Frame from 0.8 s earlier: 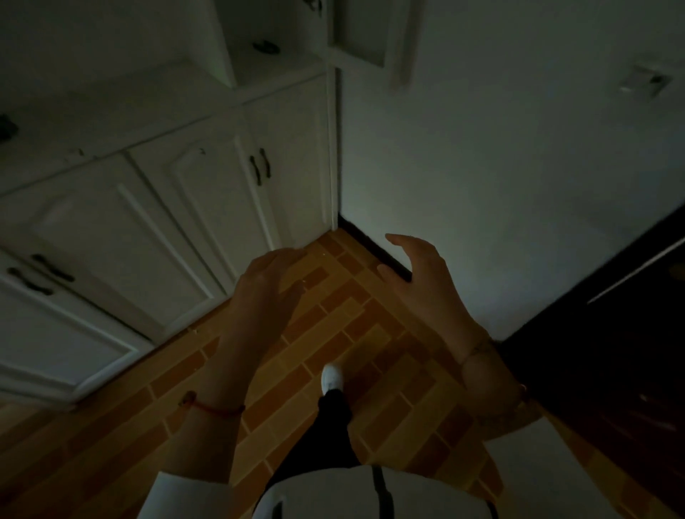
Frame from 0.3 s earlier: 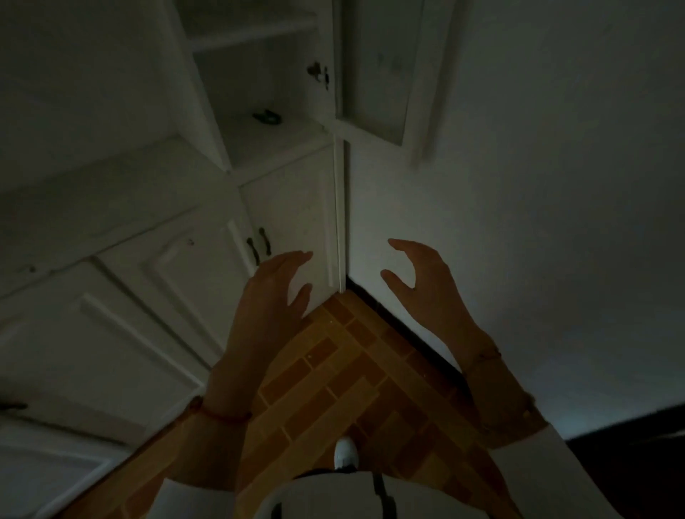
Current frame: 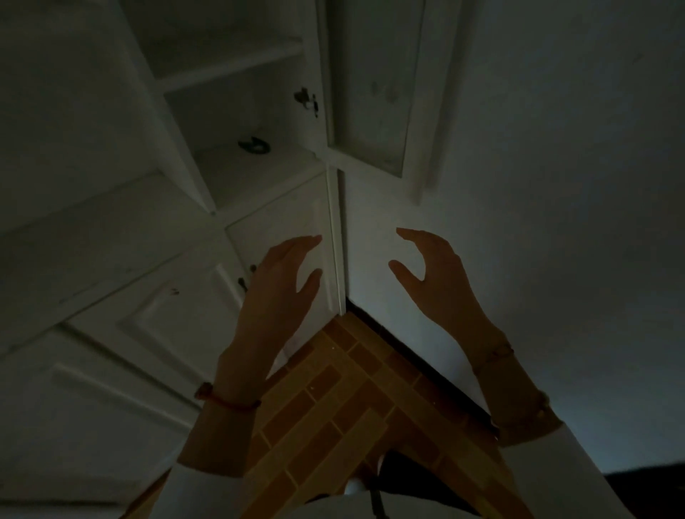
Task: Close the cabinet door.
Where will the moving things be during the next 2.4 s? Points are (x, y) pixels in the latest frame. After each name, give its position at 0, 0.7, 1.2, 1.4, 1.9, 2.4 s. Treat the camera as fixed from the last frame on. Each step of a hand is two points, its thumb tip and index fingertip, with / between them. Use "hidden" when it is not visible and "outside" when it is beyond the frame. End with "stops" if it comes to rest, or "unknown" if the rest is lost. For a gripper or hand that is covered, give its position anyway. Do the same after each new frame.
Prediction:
white cabinet door with glass panel: (378, 91) (378, 91) outside outside outside outside
left hand: (317, 270)/(317, 238) (409, 39)/(402, 1) (436, 21)/outside (438, 20)/outside (360, 40)/outside (213, 48)/(183, 19)
right hand: (393, 262)/(399, 230) outside outside outside outside outside

